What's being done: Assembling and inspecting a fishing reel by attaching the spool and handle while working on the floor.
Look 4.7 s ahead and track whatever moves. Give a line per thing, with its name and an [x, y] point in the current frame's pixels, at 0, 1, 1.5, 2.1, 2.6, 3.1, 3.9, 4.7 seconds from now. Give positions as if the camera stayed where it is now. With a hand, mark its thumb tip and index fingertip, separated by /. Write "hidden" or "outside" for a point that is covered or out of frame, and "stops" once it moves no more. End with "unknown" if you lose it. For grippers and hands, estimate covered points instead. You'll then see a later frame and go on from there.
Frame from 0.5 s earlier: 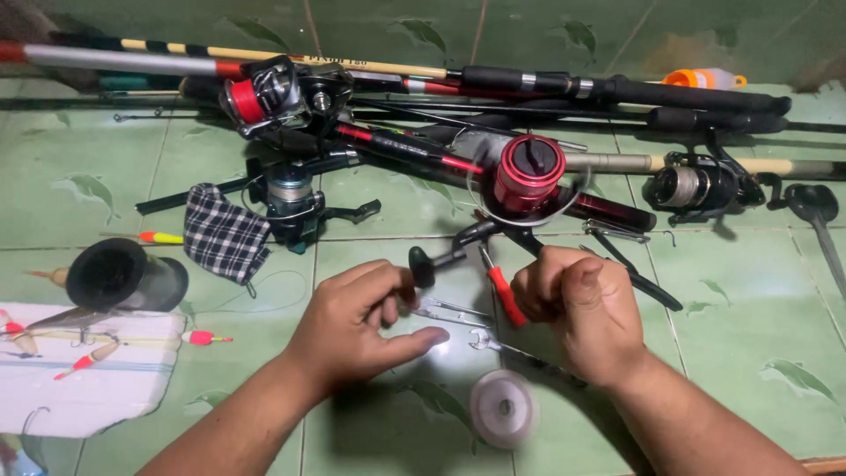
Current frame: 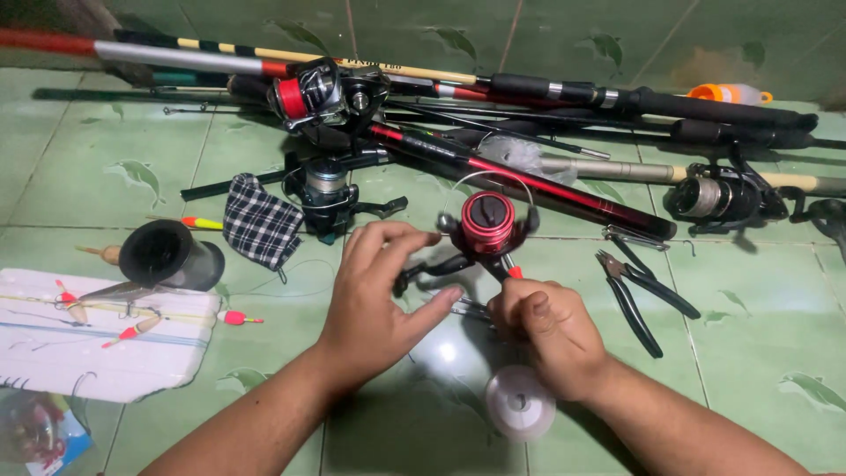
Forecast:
red and black spinning reel: [485, 243] [479, 269] [487, 281] [464, 254] [466, 248] [476, 234] [479, 241] [499, 298]
left hand: [452, 290]/[434, 241] [447, 307]/[464, 294] [454, 319]/[471, 287] [431, 283]/[429, 267] [434, 283]/[433, 267] [429, 278]/[431, 262] [424, 268]/[430, 266] [454, 327]/[457, 317]
right hand: [533, 297]/[522, 339] [507, 294]/[479, 263] [505, 300]/[479, 292] [487, 330]/[467, 278] [487, 320]/[480, 329] [515, 290]/[497, 302] [499, 307]/[479, 284] [503, 283]/[491, 260]

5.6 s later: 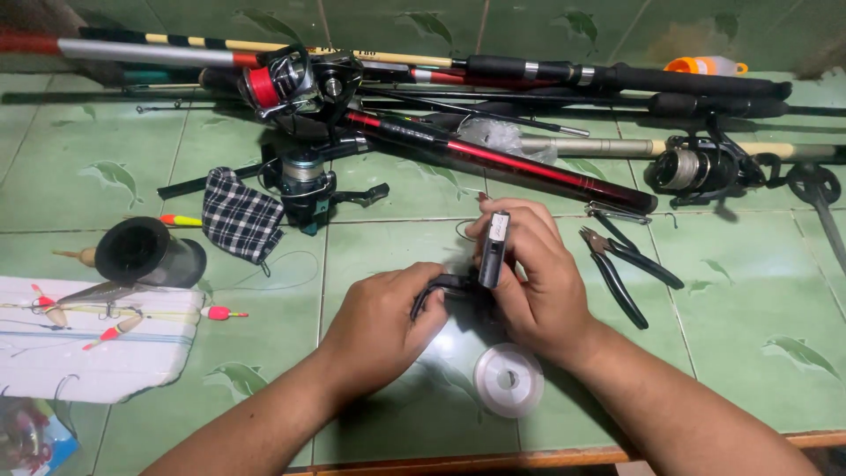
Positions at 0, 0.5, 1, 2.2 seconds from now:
red and black spinning reel: [484, 275] [452, 284] [473, 254] [450, 255]
left hand: [435, 303]/[445, 275] [424, 298]/[436, 258] [461, 372]/[445, 245] [445, 287]/[424, 227]
right hand: [483, 263]/[473, 249] [441, 303]/[454, 296] [455, 291]/[448, 270] [450, 261]/[430, 253]

